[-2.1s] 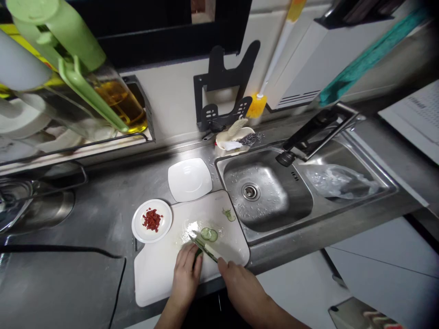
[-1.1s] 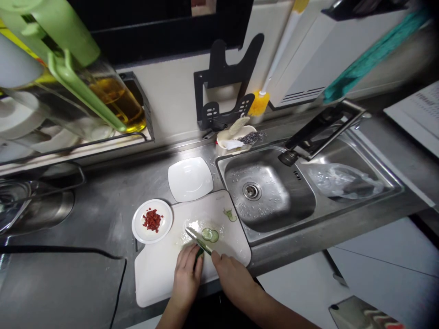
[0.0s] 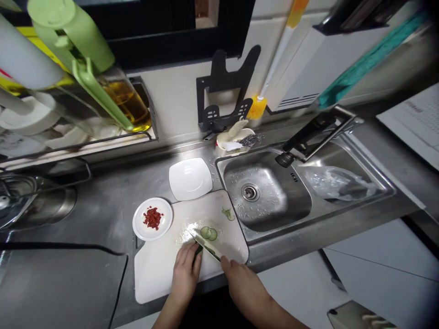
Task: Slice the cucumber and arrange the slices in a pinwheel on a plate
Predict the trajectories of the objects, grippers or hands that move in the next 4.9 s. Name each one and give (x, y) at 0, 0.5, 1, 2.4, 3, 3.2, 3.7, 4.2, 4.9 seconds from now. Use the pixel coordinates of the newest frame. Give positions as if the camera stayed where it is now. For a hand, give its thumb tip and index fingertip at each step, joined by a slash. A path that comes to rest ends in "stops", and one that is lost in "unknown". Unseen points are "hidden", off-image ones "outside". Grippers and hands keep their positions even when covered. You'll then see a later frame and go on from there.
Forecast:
kitchen knife with black handle: (211, 250) (213, 255) (213, 254) (211, 254) (209, 252) (208, 250) (206, 248) (202, 245) (199, 241)
right hand: (238, 272)/(223, 262) (241, 277)/(224, 267) (240, 275)/(224, 266) (238, 274)/(224, 269) (234, 271)/(221, 265) (233, 270)/(220, 263) (228, 267)/(218, 262) (223, 262)/(214, 257) (219, 255)/(210, 250)

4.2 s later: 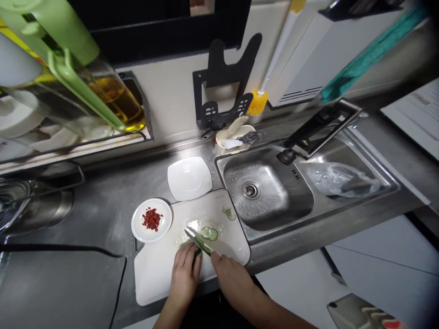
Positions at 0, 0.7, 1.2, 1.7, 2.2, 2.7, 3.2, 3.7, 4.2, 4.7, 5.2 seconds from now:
kitchen knife with black handle: (202, 247) (200, 242) (210, 240) (210, 254) (210, 255) (208, 253) (206, 249) (201, 244) (201, 240) (211, 244) (223, 244)
left hand: (198, 255)/(198, 245) (197, 255)/(198, 244) (197, 255)/(198, 244) (197, 256)/(197, 246) (197, 256)/(198, 246) (197, 255)/(198, 246) (197, 255)/(198, 245) (197, 255)/(198, 245) (196, 256)/(198, 245) (198, 257)/(199, 247) (216, 237)/(209, 233)
right hand: (224, 263)/(215, 258) (220, 256)/(211, 251) (233, 262)/(221, 248) (239, 277)/(223, 267) (238, 278)/(223, 270) (234, 273)/(221, 265) (228, 269)/(217, 259) (222, 261)/(213, 254) (221, 258)/(211, 248) (233, 258)/(222, 249) (236, 253)/(229, 252)

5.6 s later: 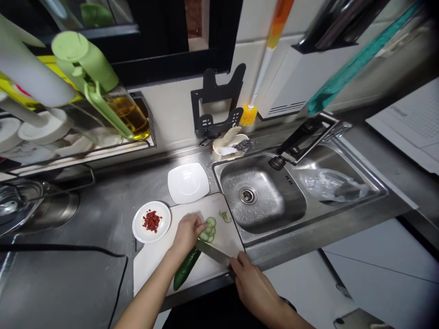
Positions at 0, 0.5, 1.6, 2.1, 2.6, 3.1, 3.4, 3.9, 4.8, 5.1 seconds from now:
kitchen knife with black handle: (218, 256) (208, 250) (206, 256) (205, 254) (204, 251) (201, 250) (200, 249) (198, 246) stops
left hand: (203, 224)/(199, 228) (195, 258)/(197, 248) (193, 256)/(195, 248) unknown
right hand: (245, 275)/(232, 268) (227, 269)/(217, 261) (233, 277)/(217, 264) (231, 275)/(216, 264) (229, 272)/(215, 265) (224, 269)/(213, 263) (222, 267)/(211, 261) (217, 262)/(209, 258) (212, 257)/(205, 255) (213, 258)/(205, 256)

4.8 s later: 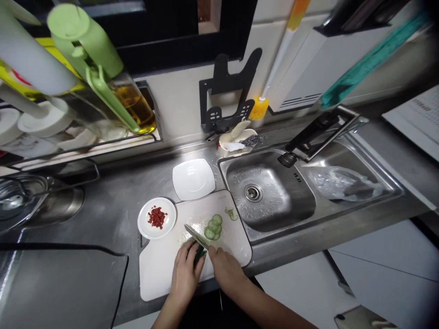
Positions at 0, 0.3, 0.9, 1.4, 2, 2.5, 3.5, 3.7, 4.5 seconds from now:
kitchen knife with black handle: (202, 241) (202, 242) (210, 248) (215, 250) (219, 265) (220, 264) (212, 256) stops
dark green cucumber: (193, 262) (187, 262) (146, 266) (145, 266) (143, 271) stops
thin cucumber slice: hidden hidden (206, 242) (211, 243) (209, 251) (192, 239) stops
left hand: (199, 255)/(200, 243) (190, 259)/(189, 244) (152, 258)/(140, 250) (155, 257)/(136, 249) (213, 261)/(212, 245) (191, 244)/(195, 236) (191, 245)/(190, 236) stops
right hand: (219, 255)/(211, 253) (220, 256)/(211, 254) (231, 258)/(219, 248) (237, 259)/(225, 250) (238, 269)/(223, 260) (247, 276)/(233, 268) (233, 274)/(221, 261) (233, 273)/(220, 259) (230, 273)/(218, 257)

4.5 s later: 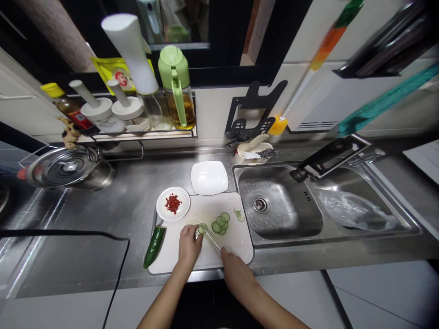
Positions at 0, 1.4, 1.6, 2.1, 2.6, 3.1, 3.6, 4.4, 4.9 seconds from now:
kitchen knife with black handle: (215, 245) (225, 254) (224, 253) (227, 253) (228, 257) (227, 255) (226, 253) (217, 245) (216, 245)
thin cucumber slice: (202, 228) (189, 225) stops
thin cucumber slice: hidden hidden hidden (226, 218) (226, 218) (223, 220) (206, 232) stops
left hand: (199, 233)/(200, 225) (183, 225)/(185, 225) (184, 226)/(186, 224) (211, 221)/(210, 217) (225, 218)/(222, 216) (221, 219)/(223, 218) (205, 229)/(209, 226) (201, 234)/(203, 226) (201, 234)/(202, 226)
right hand: (233, 263)/(222, 250) (249, 279)/(235, 263) (249, 281)/(235, 263) (248, 282)/(234, 263) (249, 283)/(236, 266) (248, 279)/(235, 263) (248, 279)/(235, 262) (236, 266)/(225, 255) (233, 265)/(224, 254)

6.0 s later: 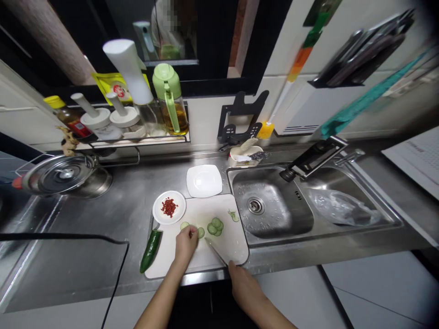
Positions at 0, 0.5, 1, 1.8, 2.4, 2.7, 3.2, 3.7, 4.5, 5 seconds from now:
kitchen knife with black handle: (220, 255) (220, 255) (221, 255) (223, 256) (221, 253) (221, 251) (212, 247) (211, 246) (218, 255) (222, 258)
thin cucumber slice: (200, 233) (185, 227) (187, 226) (185, 226) (185, 226) (185, 226) (185, 226) (185, 226) (185, 226) hidden
thin cucumber slice: hidden (216, 222) (216, 222) (217, 223) (201, 232) (199, 233) (199, 234) (199, 233) (199, 234) (188, 226)
left hand: (195, 230)/(197, 233) (181, 225)/(182, 227) (191, 223)/(191, 223) (214, 223)/(214, 225) (197, 230)/(198, 229) (195, 235)/(197, 230) (196, 238)/(196, 230) (196, 238)/(196, 230) (197, 235)/(196, 234) (185, 227)/(185, 226)
right hand: (241, 280)/(230, 263) (242, 281)/(230, 263) (242, 283)/(229, 264) (242, 280)/(231, 264) (243, 277)/(231, 261) (244, 273)/(231, 260) (231, 265)/(220, 251) (230, 265)/(219, 251) (242, 280)/(228, 263) (248, 286)/(232, 266)

